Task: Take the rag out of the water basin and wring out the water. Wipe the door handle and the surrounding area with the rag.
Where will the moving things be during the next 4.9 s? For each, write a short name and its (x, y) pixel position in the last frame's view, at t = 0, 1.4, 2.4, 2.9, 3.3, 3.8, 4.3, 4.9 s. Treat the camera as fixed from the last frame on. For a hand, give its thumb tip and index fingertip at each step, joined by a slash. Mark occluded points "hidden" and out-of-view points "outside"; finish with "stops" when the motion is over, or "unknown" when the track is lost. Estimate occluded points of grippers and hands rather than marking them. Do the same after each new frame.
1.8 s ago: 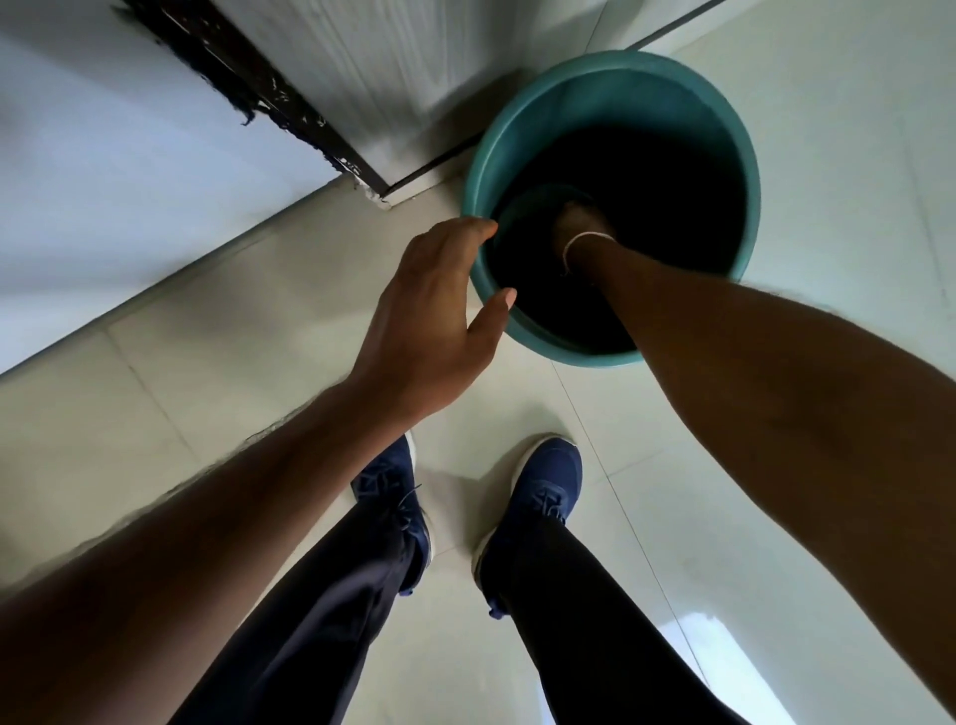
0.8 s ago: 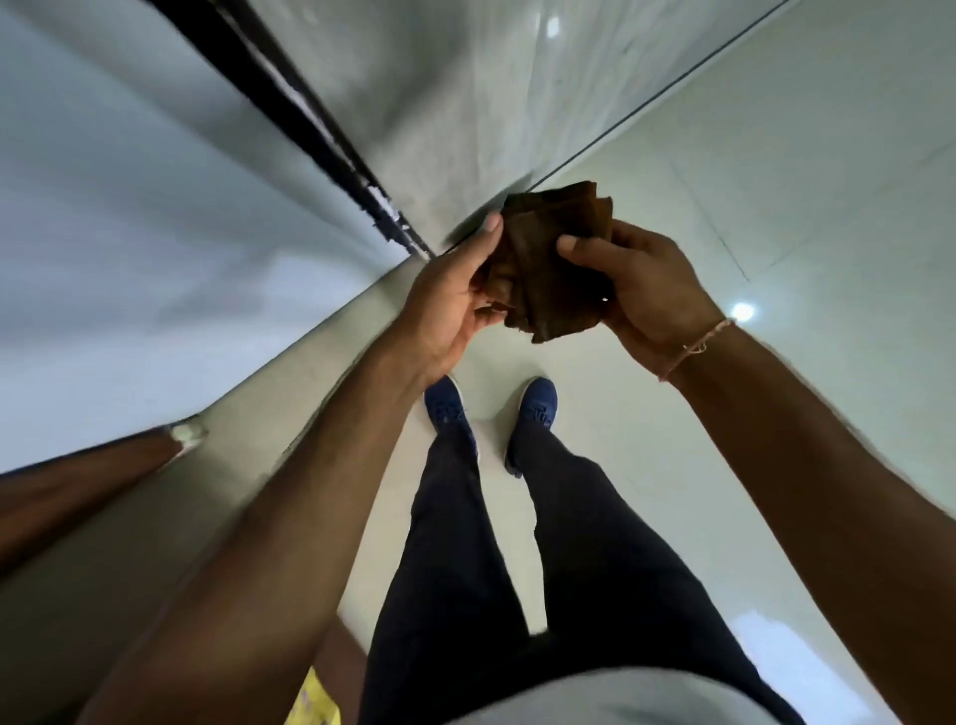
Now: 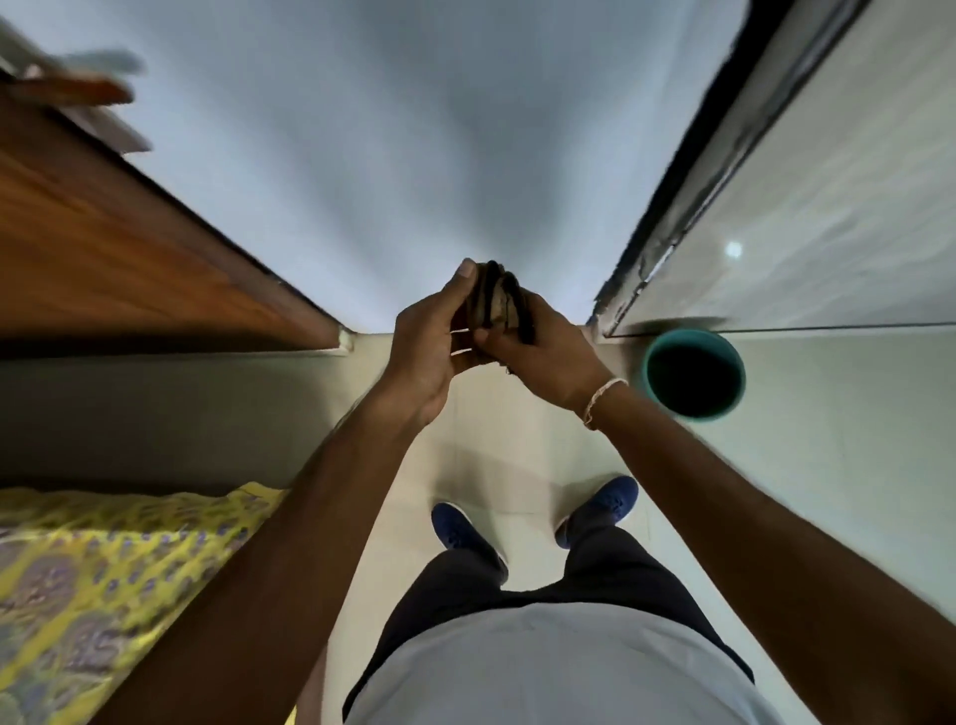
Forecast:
brown rag: (497, 302) (123, 181) outside (29, 62) (33, 59) (22, 57) (43, 63) (96, 73)
left hand: (471, 269)/(496, 290) (35, 185)/(31, 178) outside outside outside outside outside outside
right hand: (479, 332)/(487, 312) (124, 184)/(133, 181) (9, 75)/outside (11, 84)/(21, 62) (20, 83)/outside (14, 81)/outside (35, 76)/(14, 47) (85, 86)/(63, 53)

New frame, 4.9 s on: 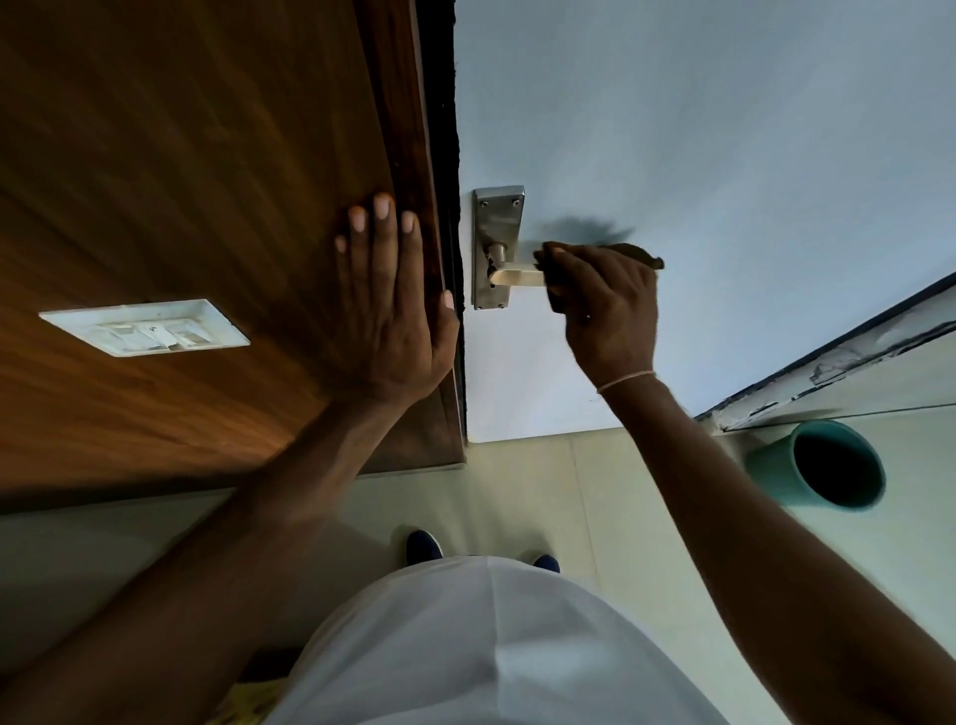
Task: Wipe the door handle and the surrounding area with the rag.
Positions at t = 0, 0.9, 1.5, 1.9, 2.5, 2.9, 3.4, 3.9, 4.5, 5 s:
brown rag: (595, 263) (594, 279) (538, 248) (521, 260) (615, 293) (505, 301) (534, 276) (520, 281) (548, 282) (599, 272)
right hand: (566, 271)/(559, 245) (597, 292)/(584, 247) (496, 280)/(486, 251) (520, 277)/(495, 242) (611, 300)/(620, 273) (515, 320)/(514, 290) (527, 293)/(527, 270) (505, 283)/(511, 264) (541, 288)/(548, 271) (573, 290)/(577, 280)

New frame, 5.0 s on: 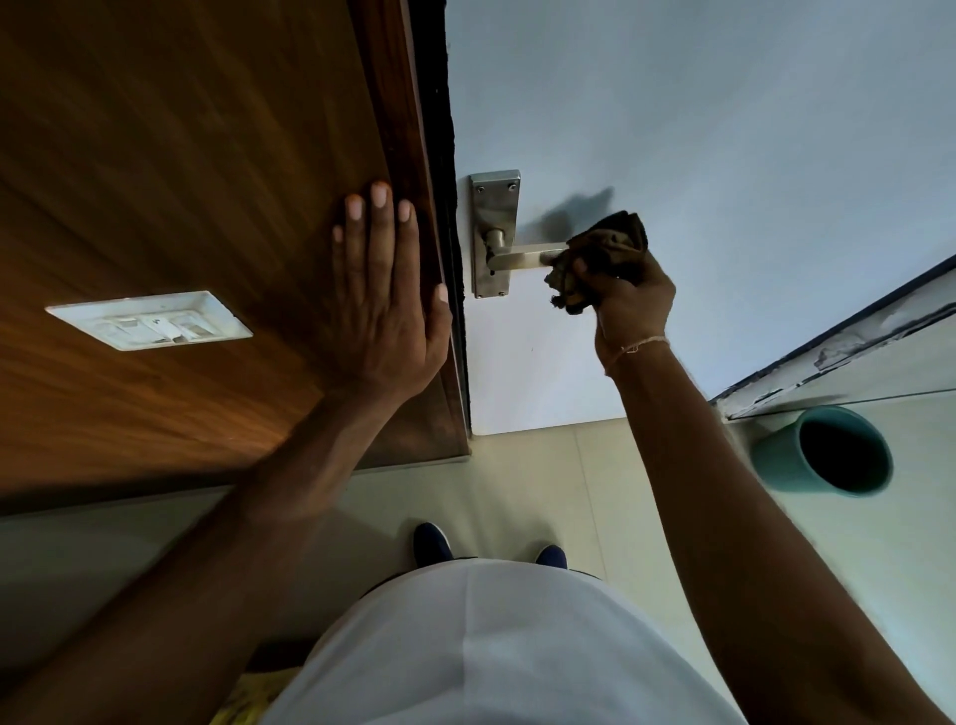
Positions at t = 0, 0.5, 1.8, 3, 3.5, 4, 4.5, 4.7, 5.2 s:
brown rag: (597, 257) (550, 248) (512, 238) (512, 243) (524, 258) (551, 260) (528, 256) (569, 257) (568, 284)
right hand: (571, 276)/(576, 265) (556, 259)/(540, 233) (503, 252)/(483, 247) (495, 260)/(475, 257) (517, 264)/(525, 241) (548, 260)/(559, 244) (529, 265)/(525, 232) (561, 262)/(563, 236) (582, 256)/(567, 251)

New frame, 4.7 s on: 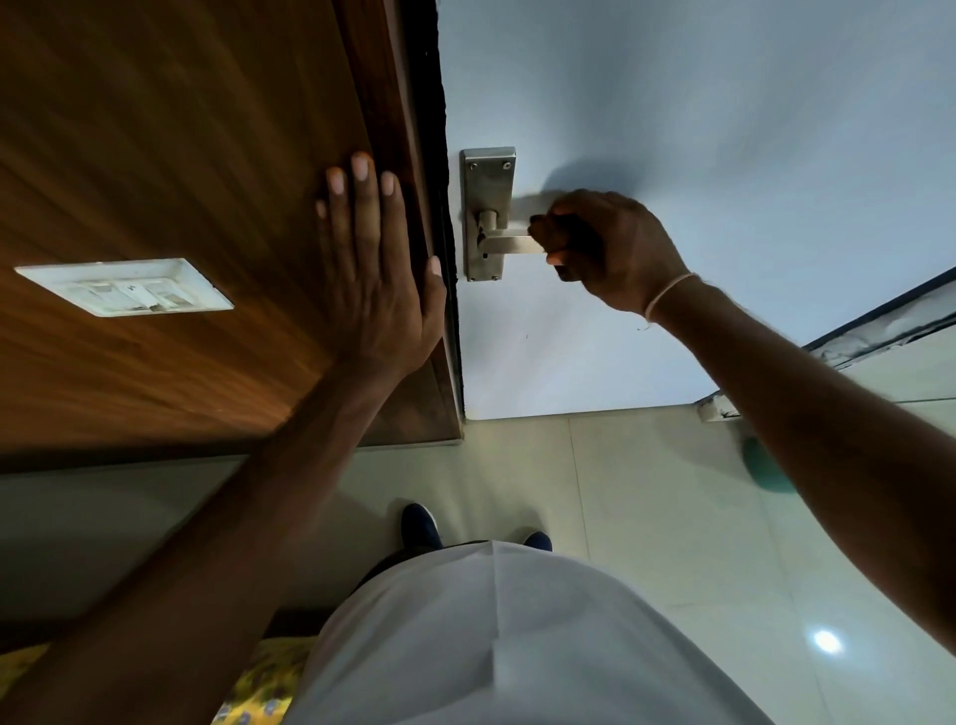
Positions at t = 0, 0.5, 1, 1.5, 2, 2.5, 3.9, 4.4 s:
brown rag: (563, 242) (561, 271) (571, 253) (529, 265) (574, 246) (471, 243) (477, 242) (548, 245)
right hand: (555, 248)/(559, 220) (577, 243)/(564, 237) (580, 254)/(580, 233) (544, 288)/(538, 253) (575, 260)/(590, 243) (476, 237)/(467, 244) (497, 248)/(503, 211) (567, 248)/(569, 217)

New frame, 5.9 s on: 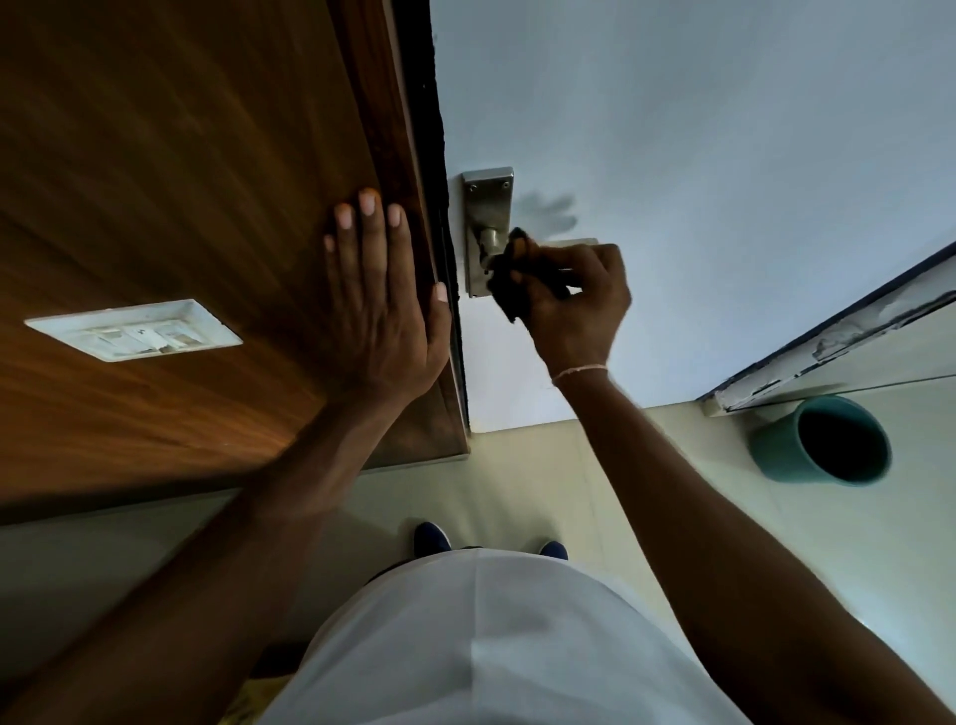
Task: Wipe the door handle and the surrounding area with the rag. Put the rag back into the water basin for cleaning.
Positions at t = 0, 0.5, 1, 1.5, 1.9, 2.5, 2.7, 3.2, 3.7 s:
brown rag: (521, 278) (625, 273) (573, 319) (713, 373) (918, 465) outside outside outside (841, 437)
left hand: (427, 278)/(373, 211) (431, 279)/(375, 212) (452, 293)/(402, 220) (658, 331)/(656, 352) (904, 435)/(864, 432) outside outside outside/(942, 423) (829, 435)/(819, 420)
right hand: (522, 278)/(538, 265) (631, 262)/(655, 265) (606, 297)/(571, 301) (754, 367)/(717, 365) outside/(919, 439) outside outside outside (847, 443)/(844, 444)

